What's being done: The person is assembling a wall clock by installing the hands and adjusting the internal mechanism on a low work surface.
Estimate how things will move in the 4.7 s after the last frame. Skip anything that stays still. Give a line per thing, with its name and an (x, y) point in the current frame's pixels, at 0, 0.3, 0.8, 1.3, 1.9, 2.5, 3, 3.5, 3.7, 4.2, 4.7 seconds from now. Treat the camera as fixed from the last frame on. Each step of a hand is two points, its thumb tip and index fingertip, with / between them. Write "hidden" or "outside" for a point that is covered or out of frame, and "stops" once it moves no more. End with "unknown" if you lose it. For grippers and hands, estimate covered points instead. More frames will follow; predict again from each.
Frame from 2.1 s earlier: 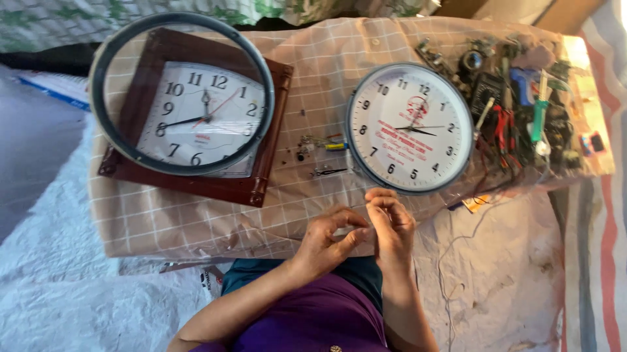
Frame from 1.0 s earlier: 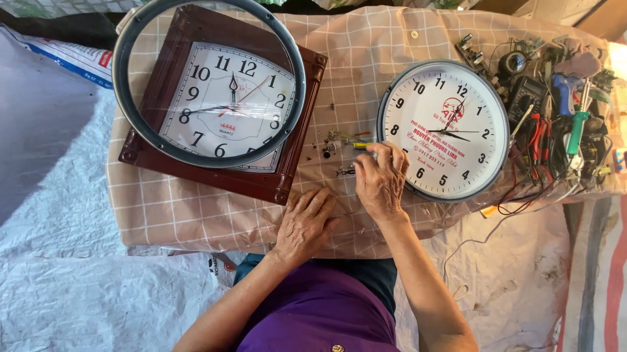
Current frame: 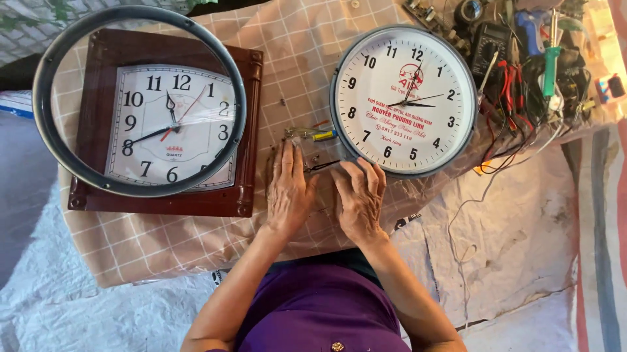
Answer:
left hand: (317, 175)/(299, 148) (316, 174)/(304, 152) (317, 176)/(305, 152) (322, 175)/(301, 148) (316, 186)/(296, 157) (315, 174)/(297, 148) (314, 158)/(293, 137) (289, 152)/(291, 138) (289, 151)/(291, 140) (285, 148)/(287, 144) (312, 150)/(309, 155)
right hand: (335, 182)/(331, 168) (333, 186)/(332, 174) (334, 192)/(332, 181) (335, 191)/(332, 180) (337, 191)/(333, 183) (335, 190)/(333, 183) (338, 189)/(334, 181) (337, 190)/(332, 182) (337, 191)/(333, 183) (340, 192)/(335, 183) (343, 195)/(341, 189)

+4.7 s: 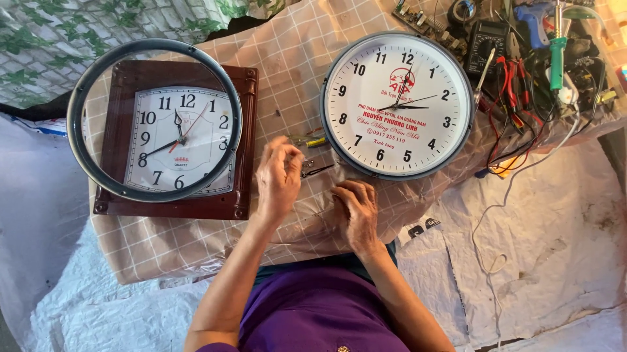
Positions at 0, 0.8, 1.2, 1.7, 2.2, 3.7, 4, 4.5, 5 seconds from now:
tiny metal clock-hand pin: (299, 153) (355, 204) (353, 207) (349, 208) (364, 212) (357, 225) (356, 225) (355, 221) (361, 219)
left hand: (302, 153)/(300, 158) (353, 205)/(349, 205) (353, 205)/(349, 209) (353, 211)/(346, 214) (353, 212)/(347, 218) (339, 208)/(340, 204) (355, 229)/(354, 226) (360, 226)/(356, 226) (365, 220)/(359, 224)
right hand: (333, 194)/(330, 189) (356, 208)/(356, 204) (356, 208)/(356, 206) (353, 213)/(356, 208) (363, 214)/(364, 211) (356, 230)/(357, 226) (359, 229)/(359, 224) (358, 229)/(359, 224) (364, 223)/(364, 219)

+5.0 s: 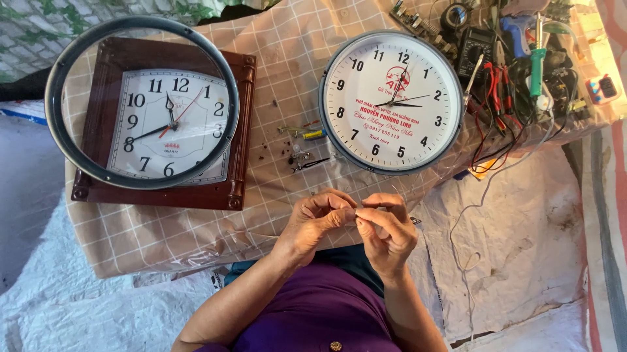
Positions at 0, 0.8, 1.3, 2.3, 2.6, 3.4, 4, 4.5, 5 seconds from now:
tiny metal clock-hand pin: (355, 212) (402, 146) (400, 94) (395, 93) stops
left hand: (359, 213)/(353, 216) (350, 127)/(346, 119) (329, 96)/(318, 69) stops
right hand: (358, 216)/(357, 212) (402, 144)/(401, 148) (405, 96)/(401, 92) (402, 95)/(397, 92) stops

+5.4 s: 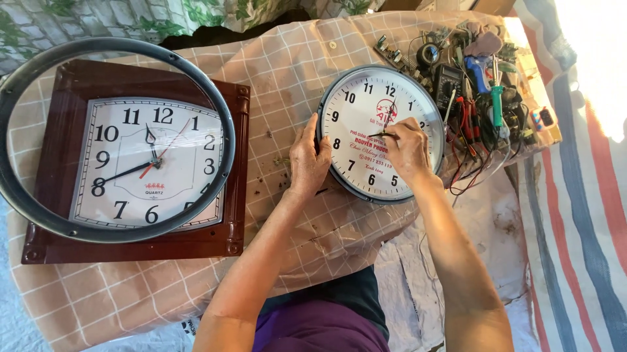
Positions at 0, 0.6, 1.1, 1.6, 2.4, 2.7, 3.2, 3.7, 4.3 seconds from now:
tiny metal clock-hand pin: (384, 133) (379, 127) (389, 119) (393, 139) (387, 148) (383, 169) (379, 176) stops
thin black second hand: (381, 134) (387, 125) (390, 118) (389, 124) stops
left hand: (325, 135)/(313, 110) (324, 136)/(313, 111) (324, 136)/(314, 111) (326, 137)/(314, 111) (333, 137)/(317, 110) (379, 171)/(378, 160) (376, 176)/(373, 177) stops
right hand: (387, 136)/(385, 132) (381, 129)/(381, 128) (392, 122)/(390, 124) (395, 141)/(394, 139) (388, 151)/(390, 139) (384, 169)/(394, 151) (380, 178)/(392, 158) (385, 175)/(381, 176) (383, 176)/(382, 178)

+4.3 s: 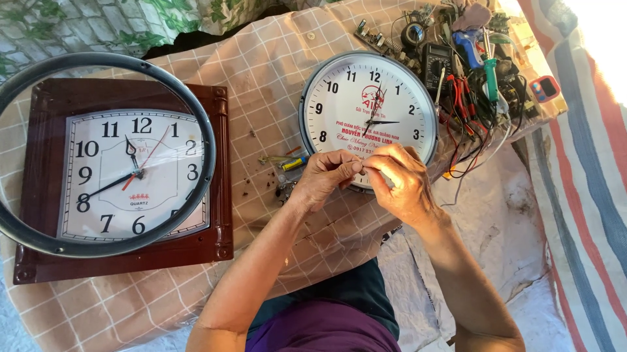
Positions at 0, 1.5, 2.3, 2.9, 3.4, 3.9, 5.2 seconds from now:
tiny metal clock-hand pin: (363, 164) (373, 145) (360, 159) (374, 117) (371, 118) stops
left hand: (362, 163)/(360, 167) (358, 156)/(358, 149) (356, 156)/(356, 161) (316, 143)/(302, 120) stops
right hand: (366, 164)/(365, 166) (378, 143)/(371, 141) (364, 158)/(363, 157) (377, 119)/(376, 117) (376, 119)/(373, 117) stops

